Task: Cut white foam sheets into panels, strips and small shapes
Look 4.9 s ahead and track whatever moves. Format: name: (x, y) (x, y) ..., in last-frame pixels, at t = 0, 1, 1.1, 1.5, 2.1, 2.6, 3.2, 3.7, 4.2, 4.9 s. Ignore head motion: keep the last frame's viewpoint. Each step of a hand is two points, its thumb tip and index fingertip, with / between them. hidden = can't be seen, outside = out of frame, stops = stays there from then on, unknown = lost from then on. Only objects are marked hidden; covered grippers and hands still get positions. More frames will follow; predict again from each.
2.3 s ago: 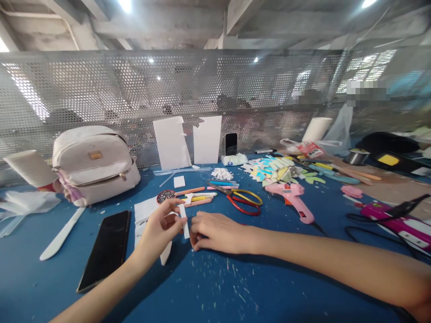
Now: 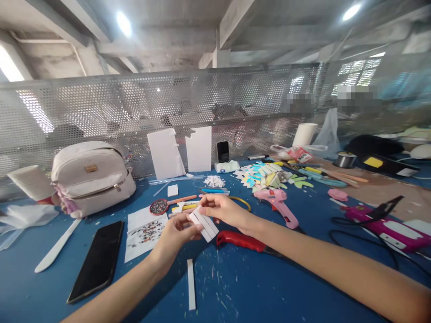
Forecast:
white foam strip: (201, 228) (194, 236) (194, 236) (191, 229) (188, 227) (195, 231) stops
white foam strip: (209, 223) (206, 224) (206, 219) (204, 234) stops
white foam strip: (205, 225) (199, 234) (198, 234) (196, 227) (205, 216) hidden hidden hidden hidden hidden
left hand: (205, 223)/(201, 223) (200, 236)/(194, 235) (200, 235)/(195, 234) (196, 226)/(192, 224) (193, 224)/(188, 221) (199, 230)/(192, 231) (196, 223)/(194, 225) (194, 222)/(190, 227) (197, 224)/(192, 231) (197, 223)/(193, 230)
right hand: (195, 210)/(199, 210) (196, 210)/(198, 212) (197, 207)/(199, 209) (193, 222)/(194, 223) (201, 219)/(204, 217) (190, 227)/(200, 236) (198, 214)/(206, 224) (197, 227)/(205, 235) (199, 224)/(207, 234) (205, 226)/(216, 231)

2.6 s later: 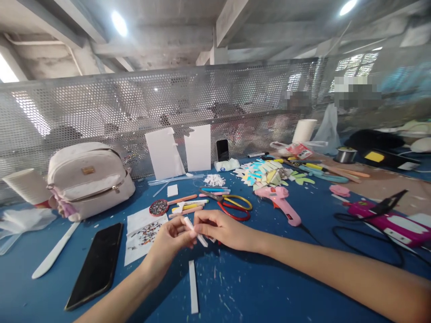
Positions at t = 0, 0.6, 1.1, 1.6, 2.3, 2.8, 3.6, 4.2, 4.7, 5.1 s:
white foam strip: (195, 232) (199, 229) (197, 228) (198, 231) (198, 230) (194, 229) (194, 235) (190, 239) (198, 253) (198, 253)
white foam strip: (205, 235) (205, 235) (205, 235) (205, 235) (205, 235) (205, 235) (205, 235) (205, 235) (207, 236) (197, 221)
left hand: (200, 231)/(193, 232) (197, 224)/(195, 226) (195, 223)/(191, 228) (198, 225)/(193, 232) (198, 224)/(194, 231) (197, 222)/(193, 232) (197, 224)/(196, 231) (195, 240)/(196, 240) (190, 225)/(194, 222) (196, 224)/(193, 217)
right hand: (190, 228)/(201, 237) (198, 214)/(207, 224) (198, 228)/(206, 235) (199, 225)/(208, 235) (206, 227)/(217, 232) (205, 233)/(214, 237) (204, 180)/(207, 183) (198, 191)/(199, 188) (193, 227)/(200, 222) (186, 214)/(191, 215)

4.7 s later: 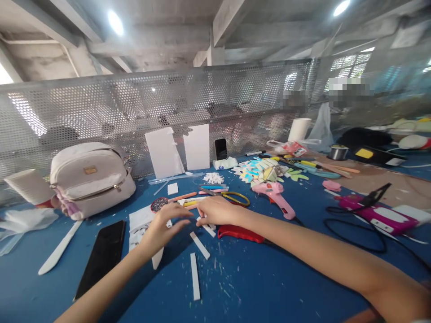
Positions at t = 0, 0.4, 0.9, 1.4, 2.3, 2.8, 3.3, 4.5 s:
white foam strip: (207, 229) (198, 215) (189, 213) (184, 207) (180, 205) (181, 206) (178, 208) (176, 203)
left hand: (192, 219)/(195, 217) (197, 218)/(194, 212) (194, 214)/(197, 214) (183, 208)/(181, 208) (183, 206)/(181, 205) (184, 208)/(181, 204) (184, 207)/(182, 204) (181, 204)/(179, 201)
right hand: (194, 222)/(201, 218) (187, 209)/(192, 210) (181, 203)/(184, 205) (187, 203)/(186, 204) (186, 196)/(188, 199) (185, 201)/(187, 203) (183, 201)/(185, 205) (187, 192)/(188, 197)

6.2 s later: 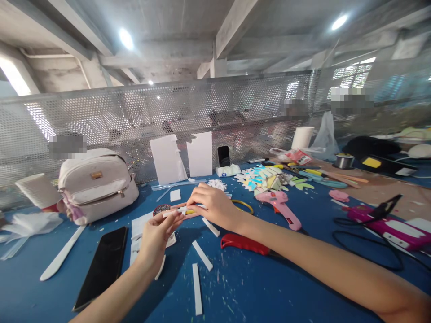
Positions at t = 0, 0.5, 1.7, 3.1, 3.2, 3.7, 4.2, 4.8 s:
white foam strip: (176, 212) (179, 213) (182, 225) (190, 226) (190, 226) (192, 227) (190, 226) (192, 214)
left hand: (180, 210)/(179, 209) (183, 212)/(180, 212) (195, 229)/(191, 230) (197, 226)/(191, 227) (197, 226)/(191, 226) (196, 224)/(194, 226) (195, 223)/(192, 226) (188, 224)/(190, 214)
right hand: (186, 207)/(189, 208) (188, 209)/(191, 210) (181, 223)/(183, 224) (188, 211)/(189, 217) (187, 212)/(189, 217) (187, 207)/(189, 212) (189, 209)/(191, 214) (200, 181)/(201, 181)

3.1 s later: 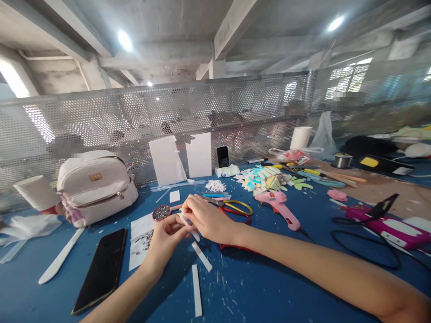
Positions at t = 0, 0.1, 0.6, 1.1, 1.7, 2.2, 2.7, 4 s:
white foam strip: (189, 227) (189, 227) (191, 227) (189, 226) (191, 215) (194, 235) (195, 235) (212, 256)
left hand: (196, 226)/(190, 228) (196, 226)/(190, 227) (195, 225)/(193, 227) (194, 223)/(192, 227) (187, 225)/(189, 215) (195, 233)/(196, 233) (194, 233)/(198, 220) (204, 253)/(214, 233)
right hand: (187, 212)/(188, 218) (186, 213)/(188, 218) (186, 208)/(188, 213) (188, 210)/(190, 215) (199, 182)/(200, 181) (213, 180)/(214, 176) (213, 179)/(214, 175) (208, 229)/(205, 227)

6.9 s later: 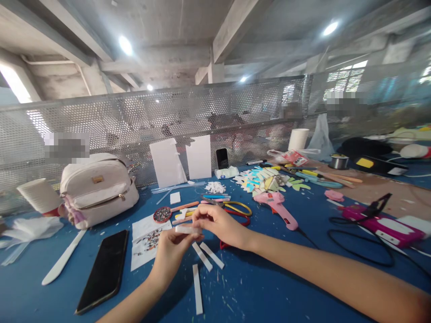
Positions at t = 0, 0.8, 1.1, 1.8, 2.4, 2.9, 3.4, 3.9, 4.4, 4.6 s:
white foam strip: (188, 230) (183, 227) (182, 225) (183, 228) (198, 241) (198, 239) (200, 243) (200, 242) (201, 242) (193, 231)
left hand: (202, 232)/(201, 234) (196, 225)/(187, 229) (197, 224)/(189, 227) (198, 227)/(190, 230) (213, 245)/(207, 238) (214, 248)/(206, 242) (217, 250)/(209, 244) (220, 255)/(211, 247) (216, 249)/(210, 242) (205, 236)/(201, 232)
right hand: (190, 222)/(195, 228) (193, 223)/(195, 223) (194, 222)/(199, 224) (194, 223)/(198, 226) (187, 233)/(192, 237) (194, 227)/(196, 232) (189, 233)/(191, 236) (194, 229)/(195, 233) (193, 225)/(195, 230) (194, 220)/(195, 224)

